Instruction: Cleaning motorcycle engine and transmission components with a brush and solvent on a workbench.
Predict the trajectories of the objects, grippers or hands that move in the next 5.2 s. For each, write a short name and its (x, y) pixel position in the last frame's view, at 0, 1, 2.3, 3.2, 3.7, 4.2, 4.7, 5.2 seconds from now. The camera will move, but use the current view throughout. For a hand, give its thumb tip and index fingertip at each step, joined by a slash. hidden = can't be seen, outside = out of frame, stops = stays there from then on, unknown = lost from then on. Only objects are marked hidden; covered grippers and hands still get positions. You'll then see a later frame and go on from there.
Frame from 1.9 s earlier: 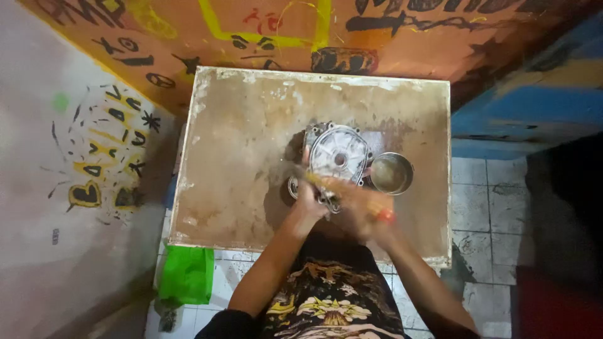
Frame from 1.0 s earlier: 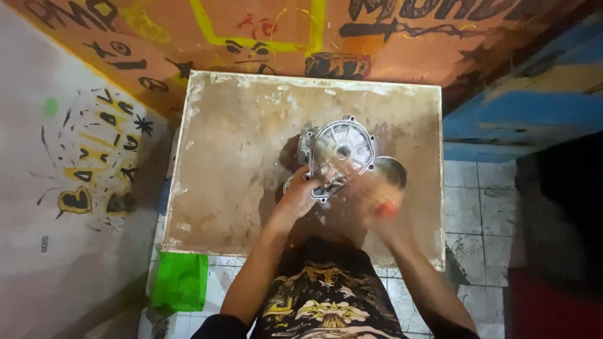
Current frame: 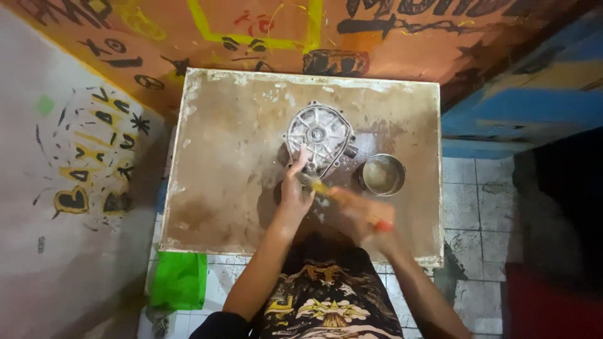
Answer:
silver metal transmission cover: (318, 138) (323, 147) (328, 159) (329, 158) (314, 157) (316, 159) (320, 158) (324, 157)
yellow paintbrush with red tip: (343, 201) (350, 185) (368, 164) (343, 196) (342, 190) (335, 188) (355, 171) (331, 198)
left hand: (302, 155)/(309, 147) (310, 168)/(327, 170) (297, 155)/(331, 145) (291, 168)/(319, 166) (272, 160)/(305, 151) (271, 158)/(315, 145) (279, 152)/(316, 143) (281, 152)/(325, 144)
right hand: (357, 201)/(352, 195) (356, 147)/(350, 167) (370, 177)/(375, 165) (351, 196)/(352, 179) (340, 209)/(330, 197) (339, 187)/(342, 173) (359, 183)/(345, 172) (333, 214)/(326, 194)

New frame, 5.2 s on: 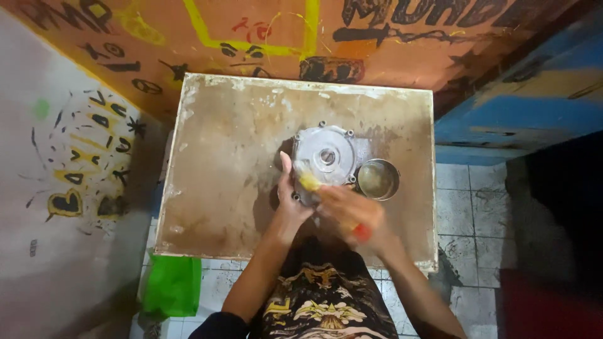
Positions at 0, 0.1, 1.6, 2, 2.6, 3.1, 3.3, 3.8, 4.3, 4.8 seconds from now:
silver metal transmission cover: (324, 161) (325, 165) (333, 172) (324, 158) (320, 151) (308, 140) (315, 142) (319, 147) (319, 149) (323, 151)
yellow paintbrush with red tip: (330, 201) (365, 168) (362, 161) (370, 168) (371, 179) (362, 187) (329, 223) (373, 166) (343, 190) (331, 186)
left hand: (282, 155)/(325, 148) (281, 157)/(326, 144) (283, 161)/(329, 153) (283, 152)/(325, 142) (282, 149)/(314, 135) (272, 143)/(304, 125) (280, 142)/(308, 127) (286, 146)/(316, 134) (289, 149)/(322, 143) (296, 152)/(323, 150)
right hand: (332, 217)/(325, 197) (357, 186)/(355, 169) (366, 181)/(353, 176) (367, 181)/(366, 169) (377, 187)/(378, 181) (359, 201)/(358, 211) (329, 230)/(326, 222) (384, 176)/(385, 168) (340, 206)/(331, 201) (346, 186)/(345, 178)

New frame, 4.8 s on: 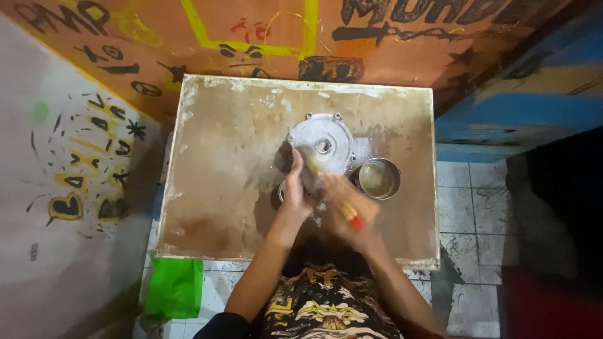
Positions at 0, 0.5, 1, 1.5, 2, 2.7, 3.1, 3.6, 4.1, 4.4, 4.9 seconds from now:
silver metal transmission cover: (321, 152) (333, 162) (335, 164) (328, 161) (309, 160) (318, 157) (308, 156) (314, 154) stops
yellow paintbrush with red tip: (330, 186) (374, 149) (356, 179) (345, 185) (370, 163) (357, 179) (332, 205) (332, 189) (361, 164) (369, 172) (326, 210)
left hand: (294, 153)/(321, 151) (302, 161)/(332, 155) (318, 178)/(327, 157) (329, 183)/(310, 162) (308, 171)/(309, 152) (317, 178)/(315, 169) (296, 180)/(302, 165) (283, 156)/(313, 149) (277, 151)/(306, 138) (276, 149)/(305, 135) (276, 149)/(303, 132)
right hand: (345, 186)/(343, 178) (367, 169)/(366, 158) (351, 199)/(347, 181) (355, 190)/(355, 184) (377, 165)/(378, 154) (372, 178)/(379, 175) (330, 218)/(327, 200) (347, 192)/(343, 188) (355, 193)/(350, 184) (356, 189)/(349, 179) (327, 233)/(325, 212)

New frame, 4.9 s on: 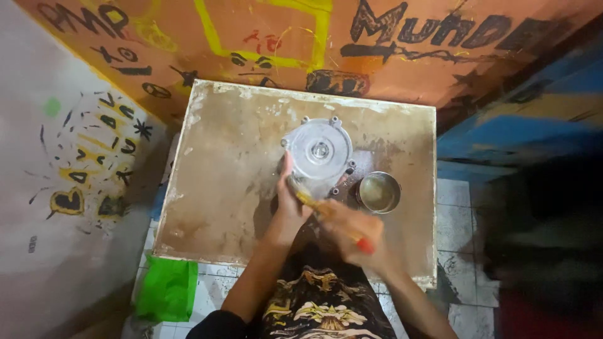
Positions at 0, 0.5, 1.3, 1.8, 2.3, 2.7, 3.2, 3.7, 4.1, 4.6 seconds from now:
silver metal transmission cover: (318, 156) (320, 156) (318, 159) (307, 155) (313, 158) (323, 158) (330, 164) (331, 166) (333, 164) (329, 169)
yellow paintbrush with red tip: (330, 215) (347, 196) (372, 178) (391, 175) (359, 176) (359, 179) (380, 169) (381, 174) (355, 193) (389, 177)
left hand: (284, 152)/(311, 137) (304, 161)/(307, 149) (306, 168)/(320, 154) (288, 154)/(307, 145) (289, 158)/(306, 141) (302, 161)/(315, 146) (308, 166)/(320, 151) (306, 167)/(321, 157) (311, 166)/(328, 154) (309, 169)/(323, 160)
right hand: (330, 237)/(329, 216) (364, 197)/(358, 189) (374, 192)/(374, 185) (382, 186)/(380, 182) (361, 182)/(358, 179) (380, 181)/(374, 174) (389, 183)/(385, 177) (372, 188)/(368, 186) (376, 196)/(373, 187) (389, 188)/(379, 186)

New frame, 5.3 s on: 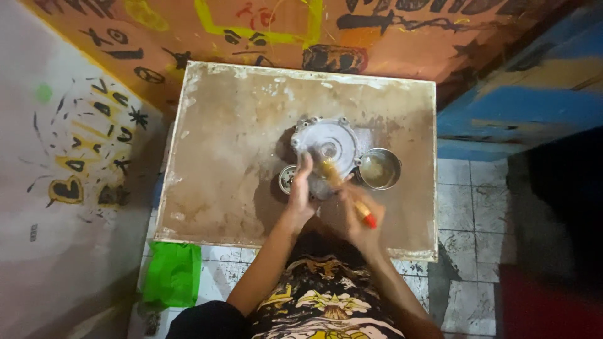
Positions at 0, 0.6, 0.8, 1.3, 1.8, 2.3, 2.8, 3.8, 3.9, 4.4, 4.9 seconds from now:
silver metal transmission cover: (326, 156) (325, 158) (317, 153) (317, 163) (336, 158) (338, 157) (337, 156) (276, 150) (268, 151) (293, 149) (325, 153)
yellow paintbrush with red tip: (343, 187) (361, 187) (370, 174) (337, 190) (378, 216) (365, 170) (374, 165) (360, 155) (353, 152) (374, 158) (337, 182)
left hand: (302, 155)/(322, 145) (300, 158)/(320, 147) (277, 148)/(316, 136) (304, 154)/(323, 150) (323, 157)/(318, 147) (311, 149)/(321, 146) (305, 151)/(328, 151) (251, 153)/(269, 140) (243, 155)/(260, 143) (265, 151)/(285, 141) (298, 153)/(319, 151)
right hand: (361, 196)/(368, 185) (369, 190)/(372, 179) (371, 186)/(370, 178) (345, 205)/(341, 201) (398, 220)/(398, 219) (366, 182)/(367, 174) (364, 175)/(365, 170) (360, 150)/(364, 159) (354, 147)/(357, 151) (386, 160)/(381, 157) (347, 184)/(349, 178)

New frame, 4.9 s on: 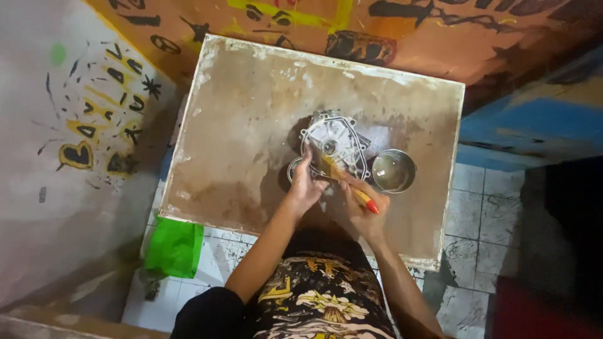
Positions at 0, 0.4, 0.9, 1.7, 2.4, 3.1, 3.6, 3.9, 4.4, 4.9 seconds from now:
silver metal transmission cover: (334, 149) (336, 155) (337, 148) (335, 146) (330, 133) (327, 132) (345, 145) (350, 159) (349, 154) (342, 150)
yellow paintbrush with red tip: (346, 181) (370, 158) (340, 171) (374, 155) (345, 183) (339, 188) (373, 160) (377, 158) (387, 157) (347, 182)
left hand: (307, 148)/(328, 146) (304, 147)/(328, 146) (304, 147)/(334, 157) (301, 138)/(330, 135) (304, 143)/(326, 134) (309, 145)/(327, 137) (316, 142)/(323, 139) (323, 143)/(333, 138) (318, 140)/(335, 138) (309, 145)/(332, 145)
right hand: (356, 184)/(358, 177) (362, 166)/(362, 155) (353, 179)/(353, 171) (368, 175)/(365, 168) (379, 175)/(376, 167) (369, 189)/(370, 186) (371, 178)/(370, 171) (373, 168)/(375, 158) (382, 162)/(380, 156) (361, 188)/(362, 182)

